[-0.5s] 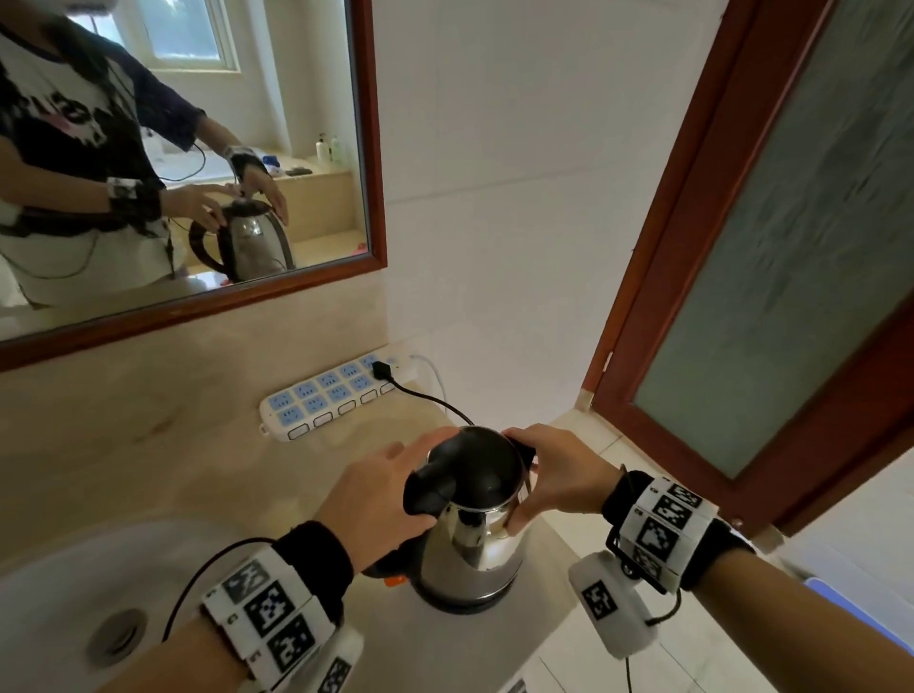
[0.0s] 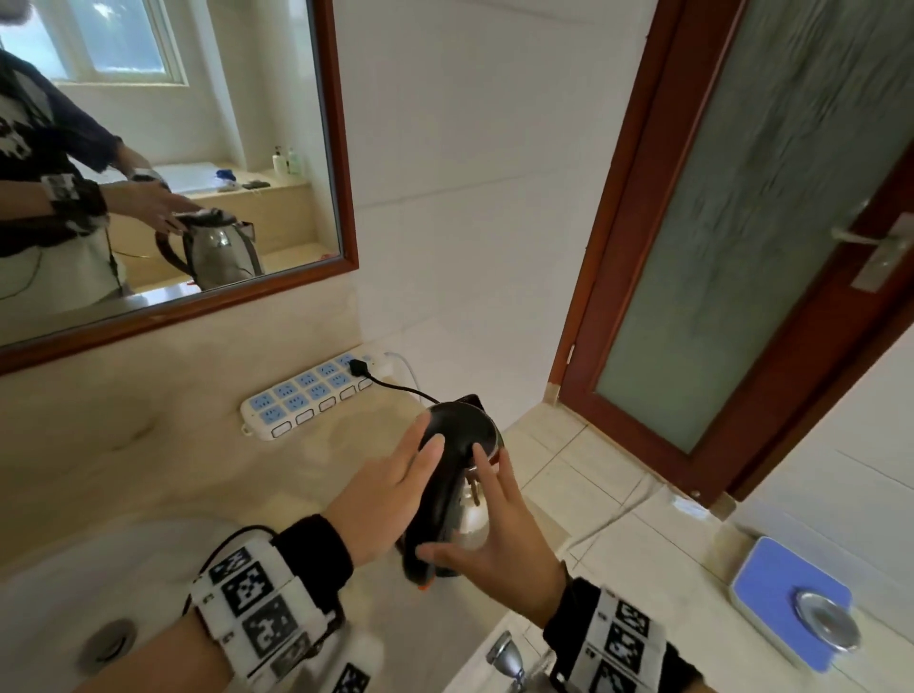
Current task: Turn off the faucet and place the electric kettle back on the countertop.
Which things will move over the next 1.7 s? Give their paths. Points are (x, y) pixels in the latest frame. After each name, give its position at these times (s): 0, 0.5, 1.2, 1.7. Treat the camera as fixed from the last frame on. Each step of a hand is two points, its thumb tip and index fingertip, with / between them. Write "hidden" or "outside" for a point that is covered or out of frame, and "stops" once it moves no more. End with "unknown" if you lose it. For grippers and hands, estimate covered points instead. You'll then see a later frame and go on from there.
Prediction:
left hand: (443, 436)/(439, 403) (459, 478)/(473, 431) (447, 486)/(470, 428) (445, 488)/(468, 429)
right hand: (417, 547)/(477, 432) (512, 532)/(495, 433) (491, 607)/(492, 541) (509, 563)/(492, 541)

